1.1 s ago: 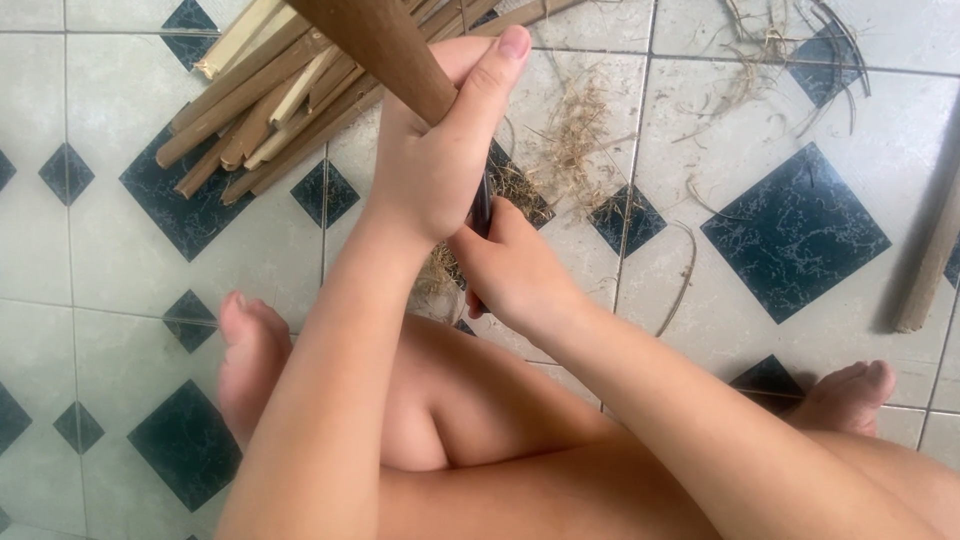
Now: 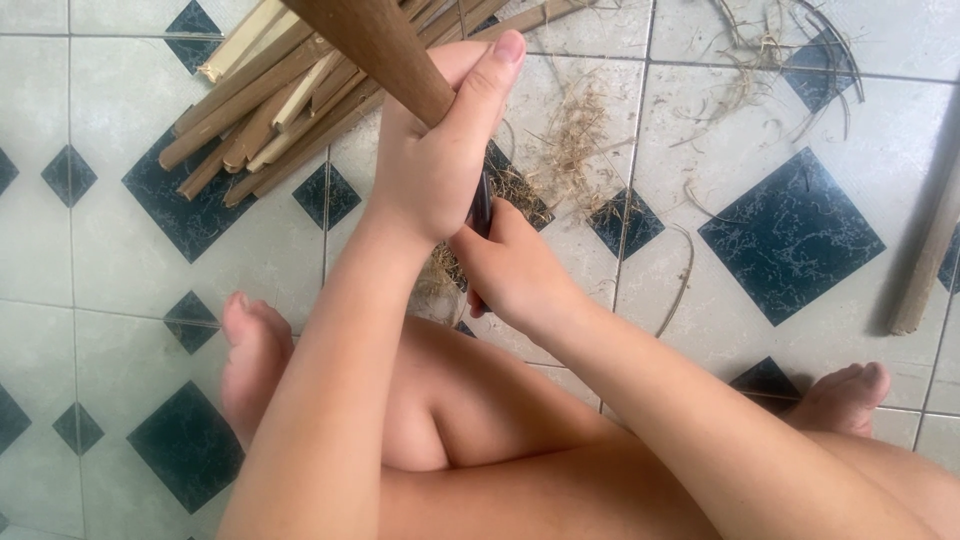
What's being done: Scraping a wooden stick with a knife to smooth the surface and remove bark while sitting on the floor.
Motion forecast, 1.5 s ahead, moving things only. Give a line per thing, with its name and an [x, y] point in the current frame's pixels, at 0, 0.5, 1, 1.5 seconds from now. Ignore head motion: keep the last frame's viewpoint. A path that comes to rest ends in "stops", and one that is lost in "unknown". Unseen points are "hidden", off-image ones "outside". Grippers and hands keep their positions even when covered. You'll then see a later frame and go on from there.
long brown wooden stick: [401, 66] [401, 64] [405, 67] [421, 74]

